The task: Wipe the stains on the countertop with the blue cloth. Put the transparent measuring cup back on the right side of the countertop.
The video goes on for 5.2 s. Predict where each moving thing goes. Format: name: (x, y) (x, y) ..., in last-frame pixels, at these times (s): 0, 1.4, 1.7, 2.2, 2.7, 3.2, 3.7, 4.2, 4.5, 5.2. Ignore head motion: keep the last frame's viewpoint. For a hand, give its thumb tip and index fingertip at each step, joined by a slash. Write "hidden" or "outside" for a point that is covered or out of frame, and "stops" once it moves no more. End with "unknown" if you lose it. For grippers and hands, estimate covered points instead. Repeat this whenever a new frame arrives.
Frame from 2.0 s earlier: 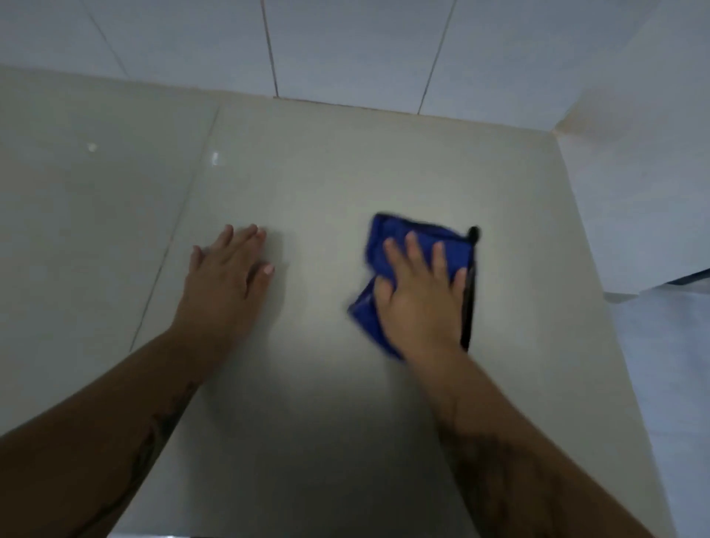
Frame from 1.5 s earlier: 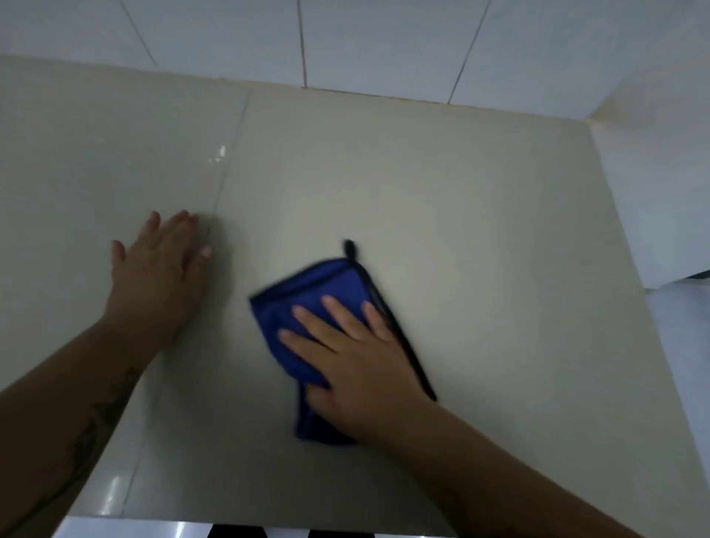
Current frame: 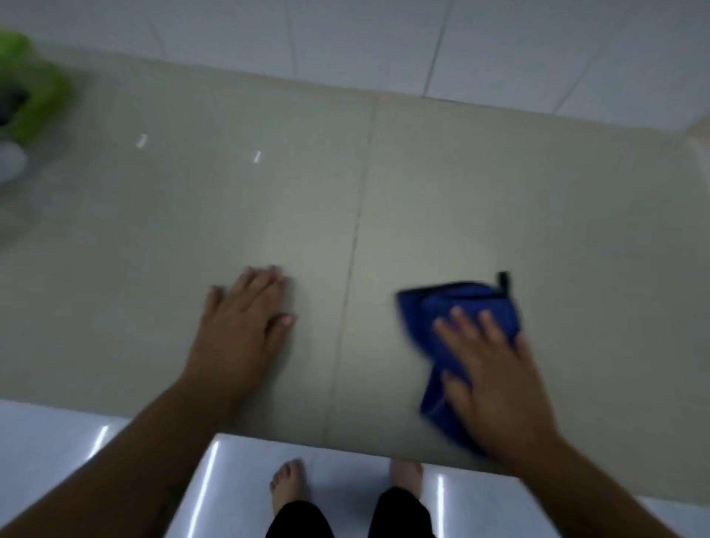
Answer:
blue cloth with black trim: (460, 355) (263, 407) (260, 326) (260, 333) (260, 332) (249, 332) stops
transparent cup with red rim: hidden outside outside outside outside outside outside outside (196, 102) (394, 84)
left hand: (288, 316)/(283, 284) (178, 370)/(182, 366) (172, 284)/(178, 260) (194, 329)/(197, 280) (197, 331)/(197, 285) (95, 327)/(76, 282) (8, 349)/(21, 311) (22, 328)/(37, 286) (148, 209)/(149, 182) (277, 238)/(258, 173)
right hand: (446, 382)/(435, 325) (284, 390)/(293, 386) (288, 284)/(295, 268) (218, 335)/(247, 285) (220, 340)/(254, 298) (229, 315)/(263, 255) outside outside (163, 102)/(176, 53) (380, 81)/(397, 54)

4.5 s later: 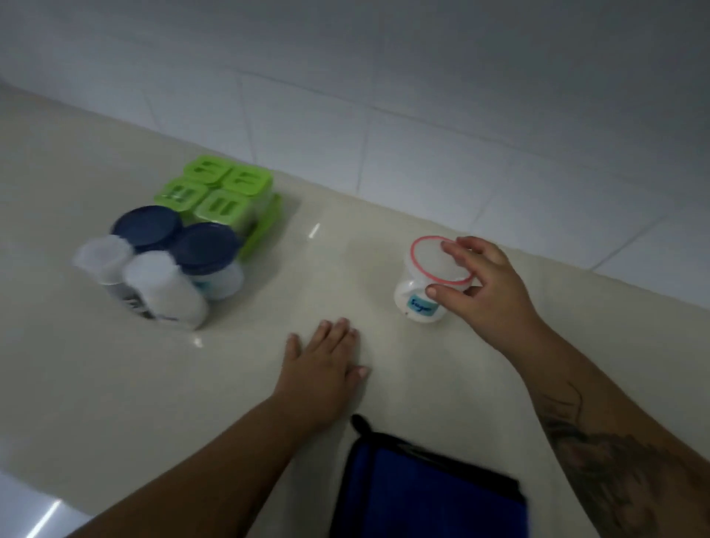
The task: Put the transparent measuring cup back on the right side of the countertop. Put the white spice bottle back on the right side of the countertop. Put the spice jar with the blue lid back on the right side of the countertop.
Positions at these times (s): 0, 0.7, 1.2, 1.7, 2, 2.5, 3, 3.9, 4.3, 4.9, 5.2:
transparent cup with red rim: (433, 278) (573, 262) (579, 261) stops
white salt bottle: (166, 291) (166, 291) (166, 291) (168, 287) (176, 297) (310, 339) (508, 266) (537, 248) (548, 241) stops
clear bottle of dark pepper: (113, 275) (113, 275) (113, 275) (121, 272) (129, 276) (200, 319) (462, 261) (504, 227) stops
spice jar with blue lid: (150, 235) (150, 235) (150, 235) (150, 235) (150, 235) (150, 235) (150, 235) (150, 235) (150, 235) (160, 244) (248, 287)
spice jar with blue lid: (210, 261) (210, 261) (210, 261) (210, 261) (210, 261) (210, 261) (210, 261) (210, 261) (210, 261) (210, 261) (312, 292)
left hand: (365, 365)/(353, 326) (475, 416)/(450, 333) (351, 390)/(350, 353) (108, 296)/(93, 235) (117, 286)/(101, 248) (207, 319)/(194, 271) (487, 259)/(470, 223) (496, 223)/(486, 180) (215, 235)/(244, 186) (162, 276)/(162, 223) (247, 318)/(257, 262)
right hand: (427, 290)/(442, 246) (573, 266)/(590, 244) (378, 286)/(391, 245) (118, 303)/(140, 243) (132, 299)/(137, 257) (293, 334)/(292, 296) (521, 258)/(526, 224) (532, 234)/(540, 205) (283, 254)/(295, 217) (191, 287)/(196, 244) (302, 321)/(303, 274)

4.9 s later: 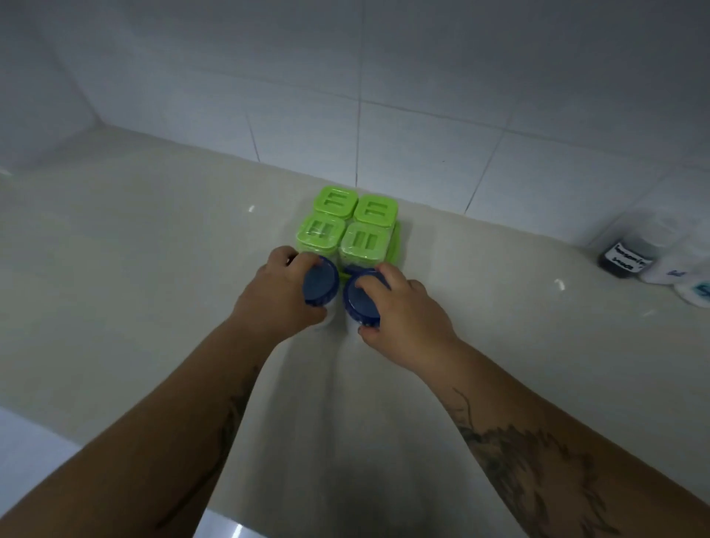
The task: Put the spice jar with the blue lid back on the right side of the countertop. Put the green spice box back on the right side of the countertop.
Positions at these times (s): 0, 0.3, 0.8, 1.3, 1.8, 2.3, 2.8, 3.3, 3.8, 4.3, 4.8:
spice jar with blue lid: (315, 283) (414, 325) (533, 237) (546, 222) (538, 224) stops
spice jar with blue lid: (368, 298) (476, 327) (582, 243) (592, 237) stops
green spice box set on tray: (351, 230) (351, 230) (351, 230) (351, 230) (351, 230) (351, 230) (351, 230) (368, 231) (463, 226) stops
left hand: (324, 315)/(318, 262) (424, 357)/(424, 300) (547, 261)/(544, 218) (583, 239)/(569, 187) (660, 247)/(686, 213) (681, 244)/(675, 192) (356, 206)/(334, 192) (340, 223)/(340, 233) (445, 218)/(434, 229) (451, 213)/(428, 220) (537, 376)/(492, 324)
right hand: (360, 327)/(358, 283) (475, 358)/(468, 309) (585, 258)/(599, 235) (646, 231)/(671, 211) (691, 255)/outside (687, 248)/outside (406, 247)/(423, 231) (385, 240)/(402, 232) (484, 238)/(495, 233) (487, 228)/(500, 233) (659, 402)/(656, 390)

